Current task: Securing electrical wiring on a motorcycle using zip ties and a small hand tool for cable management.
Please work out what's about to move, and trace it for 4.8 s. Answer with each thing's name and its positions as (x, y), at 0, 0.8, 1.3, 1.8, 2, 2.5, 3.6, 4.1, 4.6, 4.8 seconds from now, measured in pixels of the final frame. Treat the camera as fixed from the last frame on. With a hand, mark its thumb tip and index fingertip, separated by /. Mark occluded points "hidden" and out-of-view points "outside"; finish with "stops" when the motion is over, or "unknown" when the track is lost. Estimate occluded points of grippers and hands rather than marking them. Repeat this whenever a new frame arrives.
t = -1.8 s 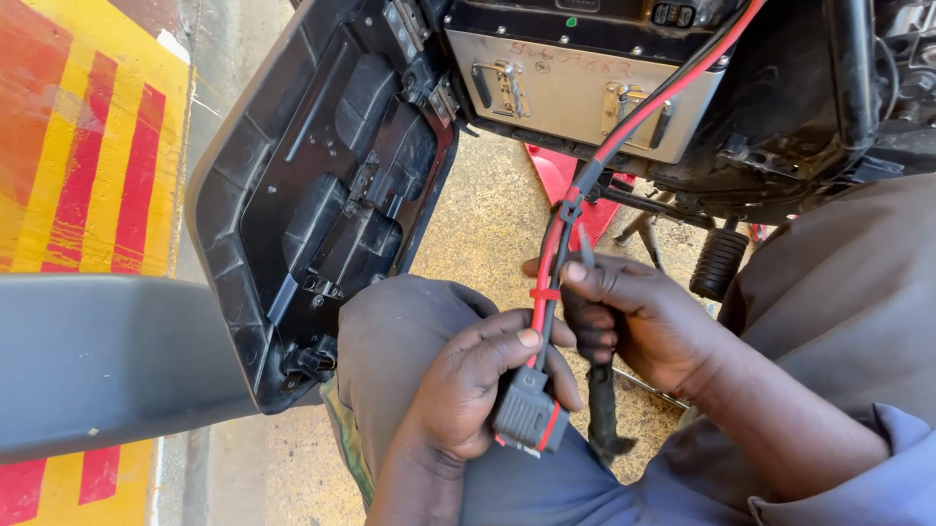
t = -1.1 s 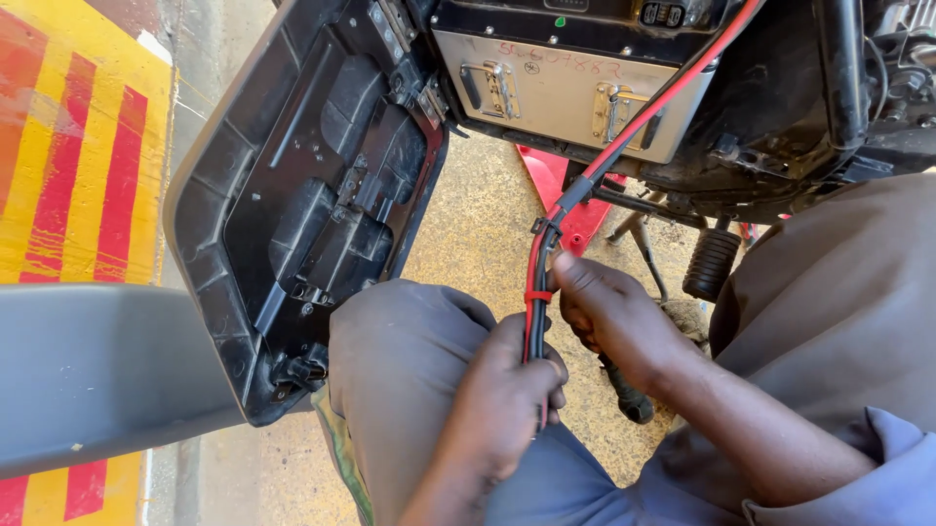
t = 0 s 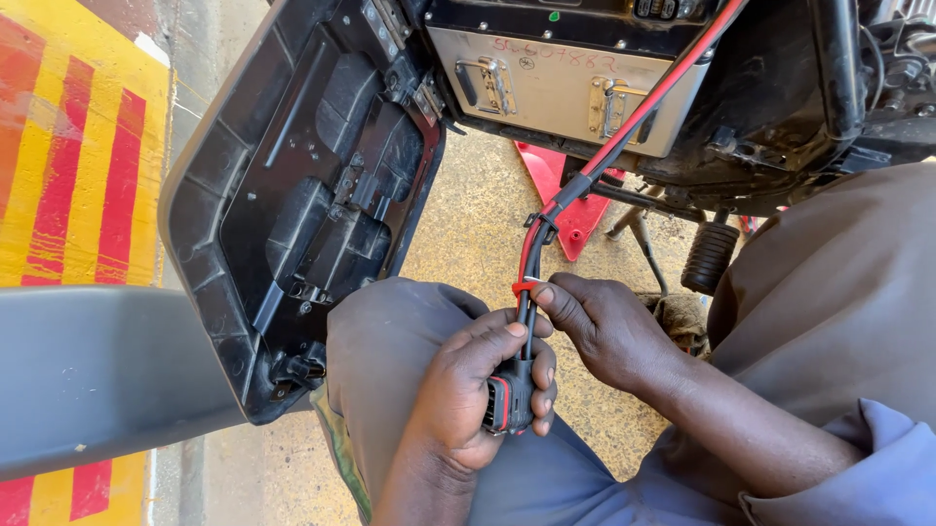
red and black cable with plug: (541, 228) (529, 201) (536, 206) (534, 192) (539, 193) (543, 200) (553, 191) (550, 191) (568, 203) (567, 201)
knife with black wrapped handle: (600, 321) (603, 300) (616, 299) (607, 299) (601, 300) (621, 288) (619, 293) (603, 313) (611, 311) (614, 311)
left hand: (514, 330)/(543, 324) (514, 328)/(534, 296) (526, 337)/(540, 303) (528, 345)/(535, 286) (527, 357)/(531, 291) (520, 331)/(544, 322) (514, 321)/(512, 305) (504, 317)/(495, 289) (499, 314)/(486, 281) (502, 312)/(488, 281)
right hand: (541, 291)/(545, 328) (535, 299)/(572, 311) (534, 302)/(587, 320) (543, 285)/(568, 308) (543, 295)/(577, 309) (533, 304)/(586, 309) (530, 306)/(573, 301) (527, 300)/(565, 314) stops

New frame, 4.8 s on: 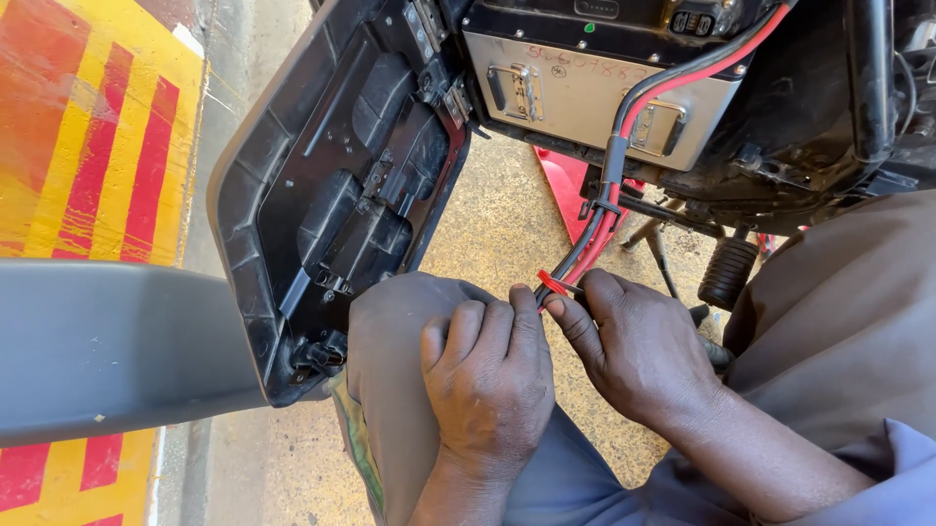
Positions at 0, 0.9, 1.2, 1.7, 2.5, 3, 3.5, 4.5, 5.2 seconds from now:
red and black cable with plug: (607, 209) (591, 225) (584, 238) (564, 231) (572, 229) (574, 231) (571, 227) (573, 226) (574, 220)
knife with black wrapped handle: (643, 321) (616, 361) (625, 351) (640, 317) (645, 325) (658, 319) (646, 312) (642, 338) (645, 330)
left hand: (533, 314)/(521, 283) (554, 344)/(593, 353) (581, 366)/(572, 367) (534, 332)/(562, 316) (546, 336)/(545, 290) (548, 339)/(554, 296) (543, 337)/(537, 283) (550, 340)/(552, 298) (550, 348)/(543, 295)
right hand: (554, 307)/(600, 321) (590, 293)/(565, 293) (571, 304)/(584, 307) (562, 313)/(587, 311) (564, 313)/(593, 343) (563, 322)/(601, 335) (593, 285)/(596, 299) (576, 307)/(587, 354) (584, 301)/(594, 343)

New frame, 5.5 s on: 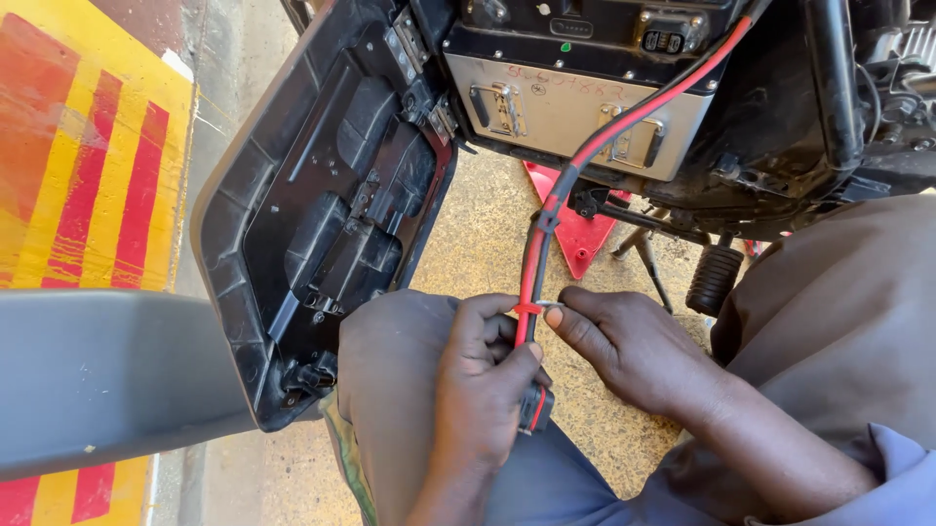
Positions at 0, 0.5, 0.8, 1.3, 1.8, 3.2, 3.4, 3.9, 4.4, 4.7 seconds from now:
red and black cable with plug: (544, 225) (554, 225) (552, 218) (596, 204) (599, 210) (644, 210) (634, 209) (612, 217) (631, 222) (636, 215)
knife with black wrapped handle: (617, 330) (629, 327) (614, 330) (651, 309) (645, 329) hidden hidden (640, 321) (656, 340) (660, 338)
left hand: (531, 356)/(521, 303) (524, 356)/(523, 307) (527, 349)/(521, 299) (579, 378)/(577, 355) (572, 352)/(602, 367) (560, 343)/(537, 336) (575, 374)/(548, 375) (598, 423)/(633, 363) (622, 414)/(635, 369) (636, 413)/(649, 364)
right hand: (553, 316)/(585, 341) (539, 326)/(577, 338) (553, 313)/(567, 324) (592, 316)/(564, 285) (604, 296)/(558, 291) (602, 297)/(583, 287) (605, 298)/(584, 288) (615, 313)/(592, 310) (615, 306)/(619, 312) (623, 302)/(623, 304)

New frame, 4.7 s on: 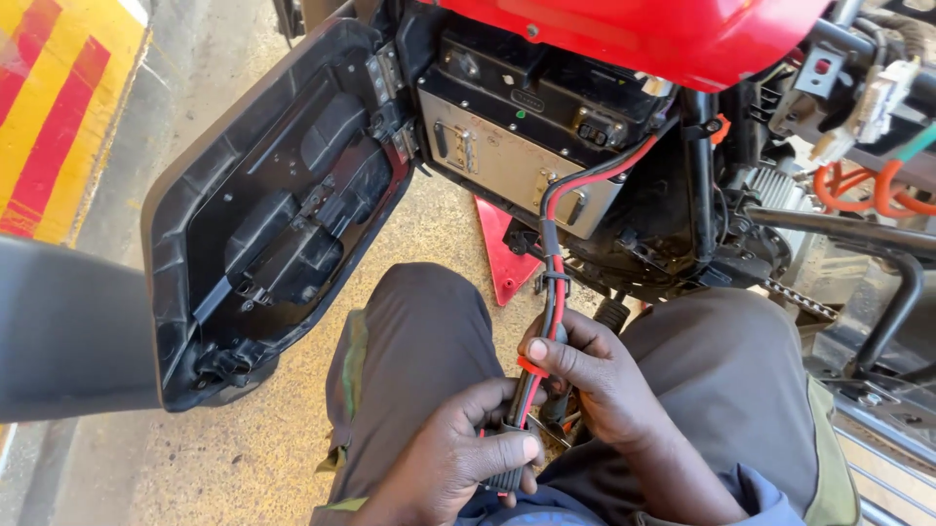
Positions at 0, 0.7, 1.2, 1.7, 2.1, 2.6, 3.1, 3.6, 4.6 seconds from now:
red and black cable with plug: (556, 279) (566, 281) (642, 308) (651, 329) (648, 330) (655, 340) (644, 343) (634, 331) (611, 331)
knife with black wrapped handle: (559, 383) (847, 422) (791, 506) outside outside (780, 524) outside (790, 520) (773, 520)
left hand: (528, 444)/(547, 404) (532, 472)/(551, 420) (595, 505)/(596, 381) (603, 513)/(607, 403) (596, 514)/(601, 405) outside/(609, 422) (596, 525)/(602, 429) (590, 490)/(602, 411) (588, 489)/(598, 438)
right hand: (535, 349)/(534, 350) (802, 426)/(787, 433) (675, 429)/(698, 458) (663, 444)/(675, 472) (661, 448)/(674, 477) (637, 459)/(674, 495) (616, 461)/(663, 493) (631, 461)/(680, 488) (609, 458)/(650, 488)

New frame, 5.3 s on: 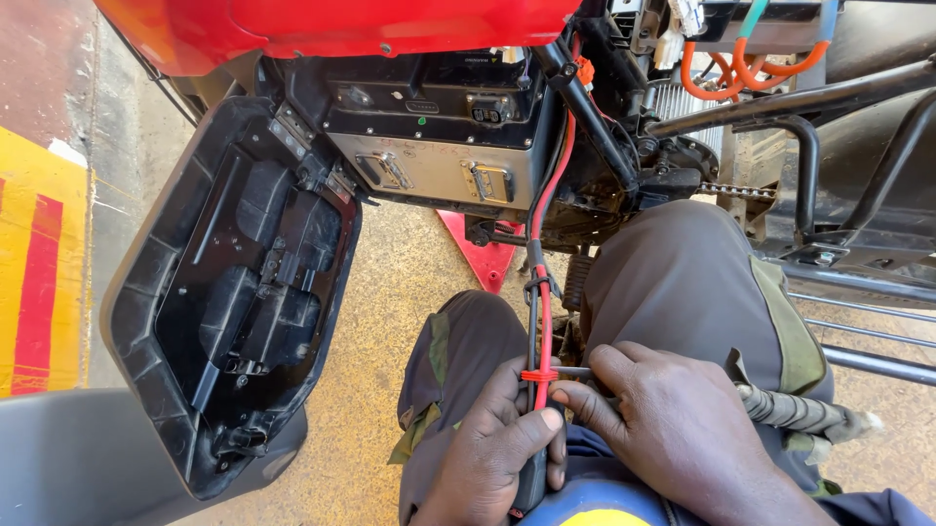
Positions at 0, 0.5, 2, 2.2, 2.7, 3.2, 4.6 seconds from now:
red and black cable with plug: (538, 285) (535, 290) (510, 261) (482, 238) (540, 200) (561, 184) (547, 213)
knife with black wrapped handle: (709, 397) (712, 404) (710, 392) (719, 382) (569, 339) (615, 289) (604, 335)
left hand: (548, 420)/(560, 367) (550, 423)/(559, 388) (539, 454)/(531, 338) (498, 459)/(484, 315) (540, 410)/(514, 280) (605, 386)/(585, 309) (573, 412)/(592, 353)
right hand: (563, 394)/(614, 402) (560, 401)/(609, 421) (595, 382)/(633, 394) (617, 382)/(606, 362) (549, 267)/(529, 280) (594, 234)/(568, 254) (579, 308)/(539, 305)

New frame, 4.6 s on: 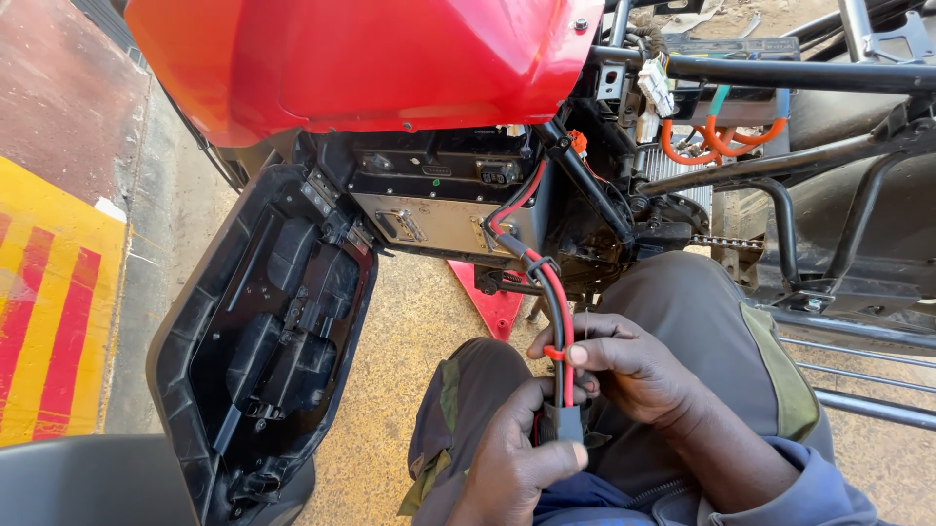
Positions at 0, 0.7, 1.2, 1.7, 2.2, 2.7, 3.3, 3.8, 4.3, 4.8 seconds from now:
red and black cable with plug: (543, 269) (545, 299) (553, 325) (553, 324) (550, 315) (534, 320) (535, 320) (547, 318) (520, 323) (519, 322)
knife with black wrapped handle: (597, 380) (587, 385) (586, 373) (584, 374) (578, 366) (562, 381) (567, 376) (574, 370) stops
left hand: (570, 452)/(587, 397) (553, 403)/(584, 454) (569, 432)/(590, 434) (568, 403)/(596, 423) (567, 400)/(576, 429) (541, 392)/(565, 422) (551, 395)/(570, 425) (576, 448)/(584, 428) (552, 419)/(562, 424) (553, 423)/(562, 427)
right hand: (573, 355)/(538, 352) (550, 356)/(537, 354) (574, 301)/(559, 331) (566, 328)/(532, 328) (561, 326)/(531, 317) (536, 373)/(517, 330) (541, 345)/(518, 329) (562, 322)/(528, 316) (560, 331)/(548, 326) (583, 314)/(563, 313)

